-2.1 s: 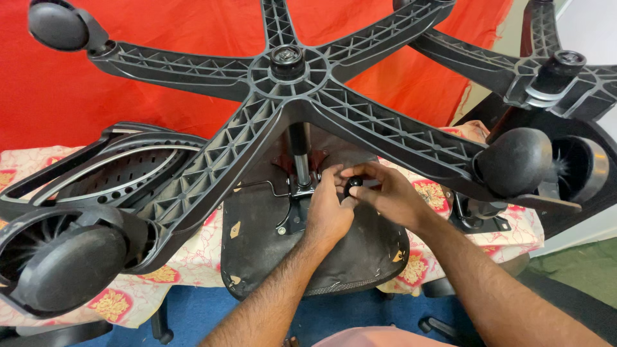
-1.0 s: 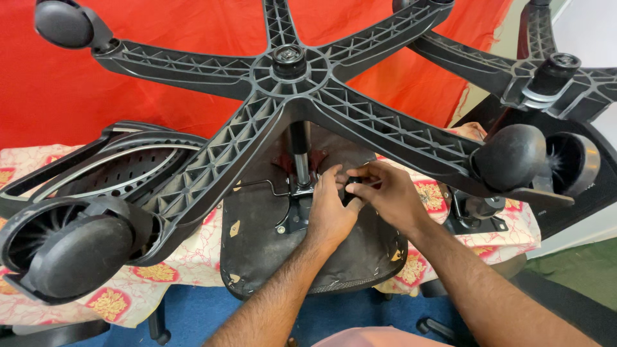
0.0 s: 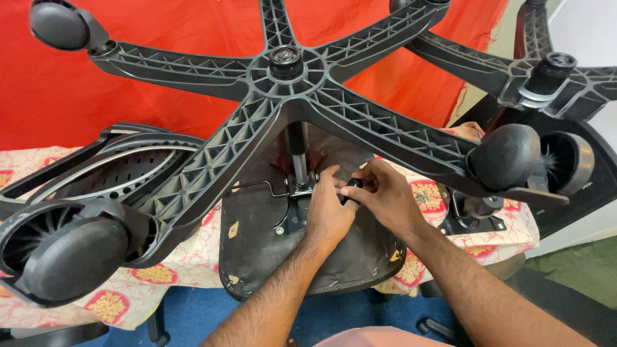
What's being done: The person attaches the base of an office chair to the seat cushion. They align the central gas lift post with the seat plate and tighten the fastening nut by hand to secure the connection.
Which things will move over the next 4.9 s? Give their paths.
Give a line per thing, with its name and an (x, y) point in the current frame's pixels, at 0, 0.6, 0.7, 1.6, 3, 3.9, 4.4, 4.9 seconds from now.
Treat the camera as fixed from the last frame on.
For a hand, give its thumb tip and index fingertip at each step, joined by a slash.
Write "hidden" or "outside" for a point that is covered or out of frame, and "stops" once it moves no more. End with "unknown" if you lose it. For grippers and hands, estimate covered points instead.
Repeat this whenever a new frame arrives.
right hand: (343, 193)/(360, 182) (348, 191)/(353, 178) (343, 191)/(356, 179) (344, 190)/(361, 179) (343, 190)/(358, 177) (339, 192)/(361, 178) (354, 189)/(351, 178) (353, 189)/(345, 174)

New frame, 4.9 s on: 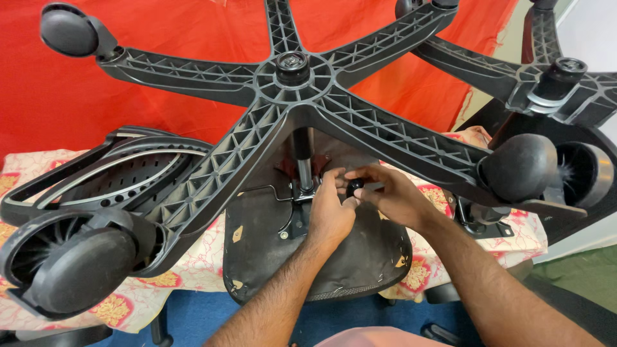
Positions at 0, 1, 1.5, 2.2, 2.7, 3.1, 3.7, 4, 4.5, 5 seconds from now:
left hand: (355, 201)/(341, 171) (356, 199)/(342, 171) (352, 201)/(339, 170) (355, 202)/(339, 170) (359, 201)/(334, 168) (353, 196)/(336, 168) (361, 200)/(345, 181) (357, 196)/(347, 184) (359, 197)/(343, 182) (357, 194)/(348, 178)
right hand: (356, 193)/(348, 178) (357, 190)/(351, 174) (353, 189)/(348, 172) (347, 191)/(357, 178) (355, 189)/(348, 177) (354, 192)/(344, 178) (351, 189)/(357, 181) (357, 187)/(347, 175) (342, 191)/(354, 180) (355, 185)/(348, 171)

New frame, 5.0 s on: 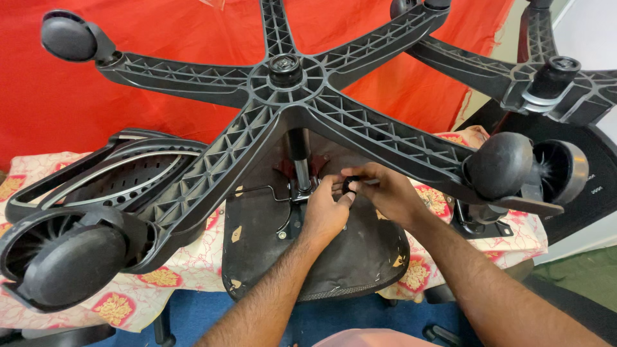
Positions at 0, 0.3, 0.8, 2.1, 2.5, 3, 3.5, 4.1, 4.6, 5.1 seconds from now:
black-handled screwdriver: (349, 184) (350, 186) (349, 186) (268, 197) (267, 197) (264, 199) (263, 201) (259, 203) (266, 202) (264, 202)
left hand: (353, 194)/(343, 178) (352, 198)/(340, 181) (353, 197)/(341, 178) (275, 210)/(264, 195) (271, 209)/(260, 194) (269, 209)/(262, 191) (269, 214)/(260, 193) (265, 207)/(252, 208) (269, 211)/(260, 205) (265, 212)/(259, 205)
right hand: (350, 185)/(343, 171) (340, 191)/(350, 181) (347, 189)/(341, 175) (267, 207)/(268, 189) (264, 207)/(266, 190) (264, 206)/(253, 189) (254, 211)/(256, 192) (254, 218)/(250, 199) (261, 213)/(259, 195) (256, 210)/(257, 194)

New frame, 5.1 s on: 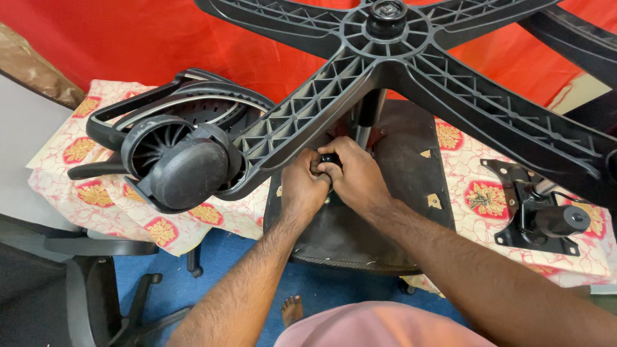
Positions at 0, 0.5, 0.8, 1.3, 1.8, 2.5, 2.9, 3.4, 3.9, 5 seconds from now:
left hand: (325, 170)/(320, 163) (330, 174)/(319, 165) (334, 173)/(323, 162) (325, 174)/(320, 164) (331, 172)/(323, 161) (335, 172)/(329, 156) (336, 171)/(328, 154) (325, 173)/(320, 164) (336, 169)/(326, 162) (341, 172)/(325, 156)
right hand: (321, 165)/(324, 150) (322, 172)/(321, 156) (323, 170)/(323, 153) (320, 170)/(323, 154) (325, 172)/(316, 151) (328, 169)/(320, 150) (325, 167)/(334, 150) (325, 172)/(318, 149) (328, 167)/(320, 146) (325, 168)/(341, 155)

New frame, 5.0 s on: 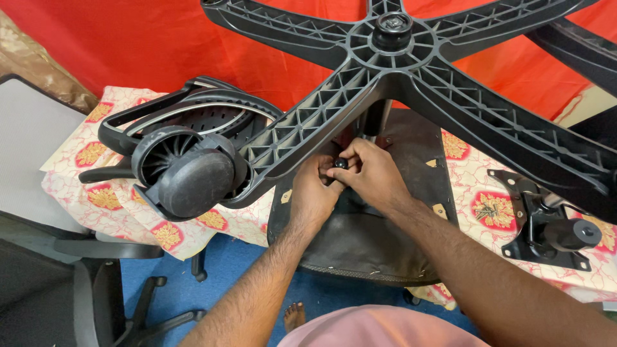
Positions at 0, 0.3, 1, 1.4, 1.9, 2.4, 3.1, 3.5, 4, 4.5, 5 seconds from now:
left hand: (345, 177)/(330, 160) (332, 176)/(325, 161) (343, 176)/(330, 170) (344, 176)/(332, 168) (342, 176)/(332, 167) (345, 178)/(329, 167) (334, 178)/(330, 159) (340, 179)/(328, 167) stops
right hand: (330, 173)/(345, 160) (326, 179)/(353, 171) (333, 173)/(329, 154) (335, 174)/(332, 154) (334, 172)/(333, 153) (328, 174)/(344, 161) (337, 172)/(329, 153) (327, 178)/(342, 165) (334, 175)/(331, 157) (338, 178)/(332, 156) (329, 179)/(346, 165)

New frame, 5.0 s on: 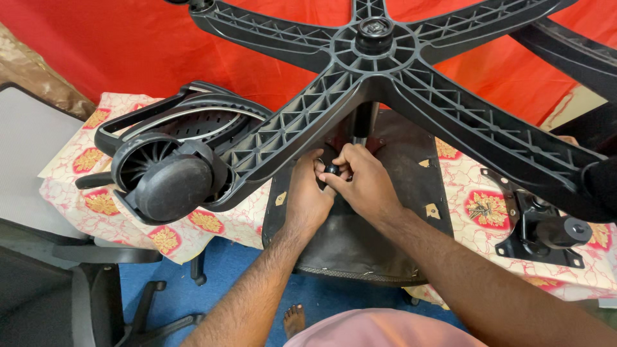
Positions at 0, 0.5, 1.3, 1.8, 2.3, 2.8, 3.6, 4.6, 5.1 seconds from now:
black-handled screwdriver: (332, 172) (333, 170) (332, 172) (330, 174) (333, 175) (328, 177) (332, 182) (404, 192) (435, 200)
left hand: (334, 182)/(320, 151) (334, 183)/(325, 153) (341, 188)/(326, 156) (332, 185)/(322, 156) (332, 186)/(321, 154) (332, 189)/(318, 156) (335, 190)/(327, 162) (411, 194)/(398, 178) (346, 234)/(349, 248)
right hand: (323, 179)/(339, 165) (331, 176)/(330, 160) (328, 179)/(333, 165) (334, 180)/(325, 166) (324, 182)/(340, 171) (330, 181)/(322, 168) (332, 188)/(325, 173) (405, 201)/(391, 201) (414, 203)/(415, 204)

